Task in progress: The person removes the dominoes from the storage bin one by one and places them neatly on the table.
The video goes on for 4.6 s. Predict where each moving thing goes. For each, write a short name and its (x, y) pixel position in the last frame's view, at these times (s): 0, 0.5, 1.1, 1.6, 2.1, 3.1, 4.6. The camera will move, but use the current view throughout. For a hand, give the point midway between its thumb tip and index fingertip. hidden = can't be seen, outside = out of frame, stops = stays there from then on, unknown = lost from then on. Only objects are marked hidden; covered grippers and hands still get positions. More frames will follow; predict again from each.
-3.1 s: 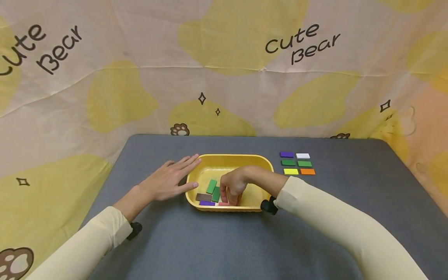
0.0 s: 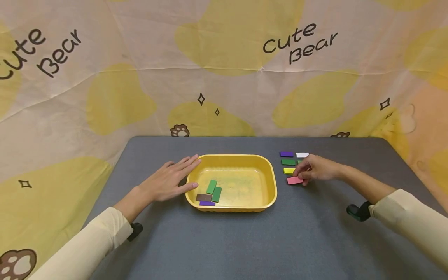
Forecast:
right hand: (293, 178) (293, 179) (294, 178) (281, 160) (250, 155) (225, 180) (211, 191)

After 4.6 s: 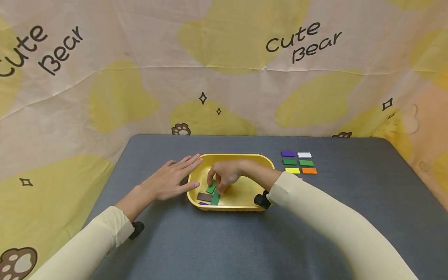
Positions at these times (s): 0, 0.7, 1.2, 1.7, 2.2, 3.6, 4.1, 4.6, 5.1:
dark green domino: (216, 198) (216, 199) (214, 199) (214, 199) (219, 190) (282, 159) (302, 167) (311, 176) (311, 179)
right hand: (212, 190) (209, 194) (210, 196) (212, 196) (219, 184) (284, 157) (305, 166) (314, 176) (315, 179)

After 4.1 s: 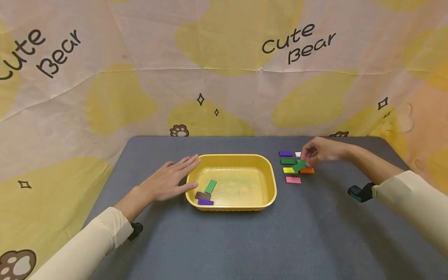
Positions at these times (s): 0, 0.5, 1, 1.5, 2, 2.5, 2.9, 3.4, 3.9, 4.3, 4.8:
dark green domino: (299, 166) (308, 175) (309, 178) stops
right hand: (302, 165) (311, 175) (312, 177) (312, 178) (311, 176) (308, 171) (287, 158) (249, 153) (228, 171) (220, 177) (214, 182)

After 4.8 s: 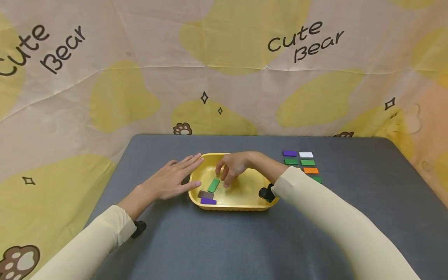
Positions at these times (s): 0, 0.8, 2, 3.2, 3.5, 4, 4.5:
light green domino: (214, 185) (212, 188) (210, 193) (254, 162) (269, 156) (285, 162) (296, 177)
right hand: (217, 181) (208, 181) (208, 189) (256, 158) (271, 154) (287, 159) (298, 174)

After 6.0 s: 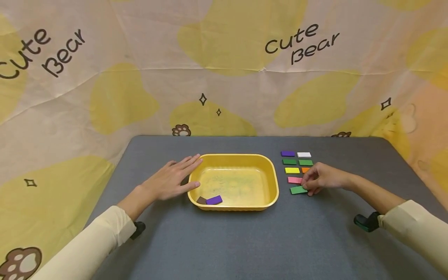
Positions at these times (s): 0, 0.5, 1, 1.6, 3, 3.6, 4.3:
right hand: (301, 188) (301, 187) (279, 156) (243, 163) (216, 198) (216, 201) (216, 203)

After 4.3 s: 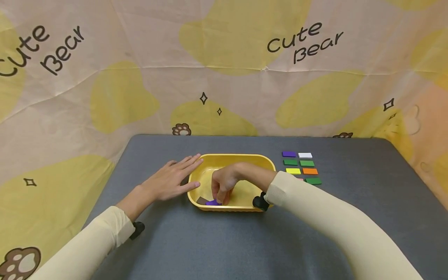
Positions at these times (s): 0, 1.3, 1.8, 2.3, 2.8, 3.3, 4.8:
purple domino: (214, 203) (211, 203) (220, 189) (242, 177) (265, 168) (291, 173) (319, 191)
right hand: (216, 203) (214, 203) (219, 188) (240, 176) (262, 167) (289, 171) (318, 189)

